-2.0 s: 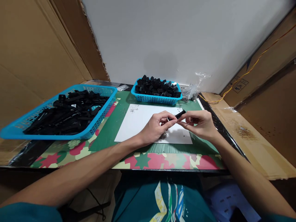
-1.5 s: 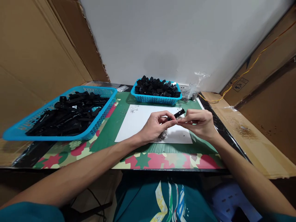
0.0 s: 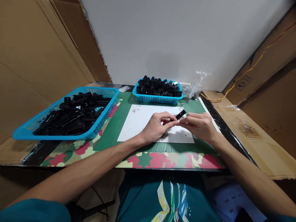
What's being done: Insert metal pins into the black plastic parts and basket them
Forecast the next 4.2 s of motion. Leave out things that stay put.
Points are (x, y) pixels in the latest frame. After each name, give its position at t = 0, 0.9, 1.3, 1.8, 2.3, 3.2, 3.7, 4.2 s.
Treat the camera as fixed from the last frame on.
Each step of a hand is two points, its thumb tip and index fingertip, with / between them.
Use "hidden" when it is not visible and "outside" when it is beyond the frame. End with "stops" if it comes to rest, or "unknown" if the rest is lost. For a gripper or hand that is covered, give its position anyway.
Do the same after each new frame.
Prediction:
black plastic part: (180, 115) (180, 117) (179, 128) (179, 127) (180, 128) (180, 128) (178, 127) (176, 129)
left hand: (180, 122)/(179, 124) (176, 124)/(179, 122) (176, 133)/(180, 134) (176, 132)/(179, 132) (175, 134)/(179, 132) (174, 133)/(179, 133) (175, 131)/(177, 130) (172, 132)/(174, 131)
right hand: (179, 122)/(181, 126) (187, 116)/(189, 120) (186, 125)/(186, 129) (186, 126)/(186, 130) (186, 126)/(186, 129) (180, 119)/(187, 121) (178, 120)/(186, 122) (177, 121)/(183, 121)

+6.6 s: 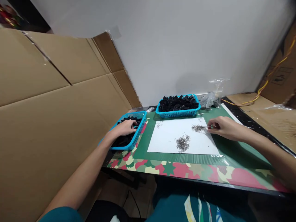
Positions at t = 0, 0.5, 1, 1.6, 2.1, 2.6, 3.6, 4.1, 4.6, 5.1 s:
black plastic part: hidden hidden (127, 117) (187, 124) (184, 127) (184, 123) (185, 124) (186, 120) (188, 122) (193, 125)
left hand: (136, 130)/(137, 126) (138, 129)/(136, 128) (134, 118)/(132, 117) (191, 121)/(191, 123) (190, 119)/(193, 122) (192, 119)/(193, 126) (193, 123)/(194, 126) (188, 119)/(187, 110) (192, 122)/(190, 113) (197, 127)/(190, 128)
right hand: (207, 129)/(210, 131) (207, 128)/(209, 131) (203, 130)/(204, 130) (198, 121)/(200, 120) (195, 115)/(194, 117) (193, 123)/(193, 123) (193, 124)/(195, 126) (194, 120)/(198, 125) (195, 122)/(201, 126) (198, 122)/(204, 126)

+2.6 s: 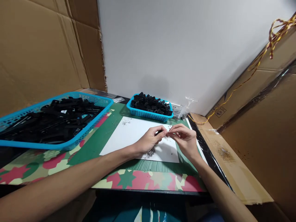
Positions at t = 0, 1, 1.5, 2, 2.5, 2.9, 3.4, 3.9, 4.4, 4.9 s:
black plastic part: (160, 131) (158, 133) (161, 128) (162, 131) (165, 136) (167, 135) (167, 145) stops
left hand: (170, 130)/(167, 136) (167, 133)/(166, 136) (163, 128)/(163, 119) (166, 132)/(166, 123) (170, 139)/(162, 137) (167, 138)/(166, 135) (170, 149)/(168, 146) (170, 150)/(167, 150) (169, 149)/(163, 151) (168, 149)/(162, 150)
right hand: (169, 134)/(169, 134) (167, 134)/(167, 137) (169, 131)/(171, 136) (170, 133)/(172, 138) (172, 134)/(176, 139) (178, 131)/(180, 136) (173, 143)/(176, 147) (172, 142)/(175, 146) (175, 138)/(176, 145) (172, 132)/(176, 136)

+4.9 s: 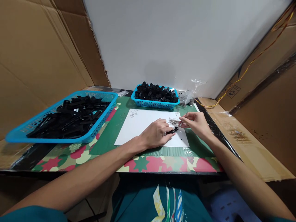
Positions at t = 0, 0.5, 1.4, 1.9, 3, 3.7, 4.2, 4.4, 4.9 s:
black plastic part: (173, 131) (173, 131) (166, 116) (168, 109) (172, 111) (170, 109) (170, 108) (169, 109) (175, 117)
left hand: (175, 134)/(170, 136) (175, 134)/(171, 136) (169, 117)/(169, 114) (167, 115)/(169, 114) (172, 118)/(172, 118) (169, 115)/(170, 115) (168, 116)/(170, 116) (168, 116)/(170, 117) (171, 122)/(173, 125)
right hand: (178, 117)/(182, 121) (176, 120)/(181, 124) (184, 112)/(183, 118) (179, 128)/(181, 131) (175, 126)/(176, 127) (169, 128)/(167, 129) (170, 130)/(169, 131) (174, 127)/(171, 126) (173, 123)/(171, 123)

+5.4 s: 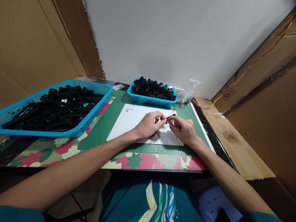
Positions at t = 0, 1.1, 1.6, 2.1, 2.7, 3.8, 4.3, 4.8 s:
left hand: (167, 121)/(167, 124) (169, 123)/(167, 124) (168, 123)/(167, 125) (167, 122)/(167, 123) (167, 121)/(167, 123) (167, 117)/(166, 111) (168, 120)/(168, 111) (169, 121)/(170, 114)
right hand: (170, 122)/(167, 122) (169, 122)/(167, 125) (169, 124)/(165, 124) (171, 119)/(169, 122) (169, 122)/(167, 123) (172, 122)/(170, 121) (173, 124)/(169, 126) (172, 124)/(169, 128)

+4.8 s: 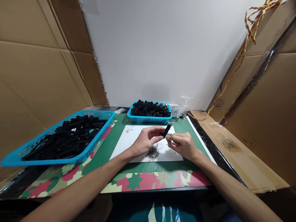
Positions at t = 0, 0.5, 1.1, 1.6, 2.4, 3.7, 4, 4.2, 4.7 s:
black plastic part: (166, 131) (167, 132) (169, 131) (169, 132) (166, 130) (170, 133) (168, 137) (167, 138) (172, 145)
left hand: (165, 137)/(167, 130) (167, 139)/(168, 133) (165, 133)/(167, 132) (166, 135)/(168, 133) (166, 138)/(166, 130) (166, 133)/(169, 137) (169, 137)/(168, 131) (168, 141)/(168, 137) (169, 149)/(168, 146)
right hand: (170, 139)/(167, 143) (169, 141)/(168, 146) (169, 137)/(167, 137) (169, 137)/(165, 133) (170, 138)/(167, 140) (169, 137)/(166, 139) (169, 137)/(168, 139) (169, 138)/(169, 140) (172, 133)/(167, 135)

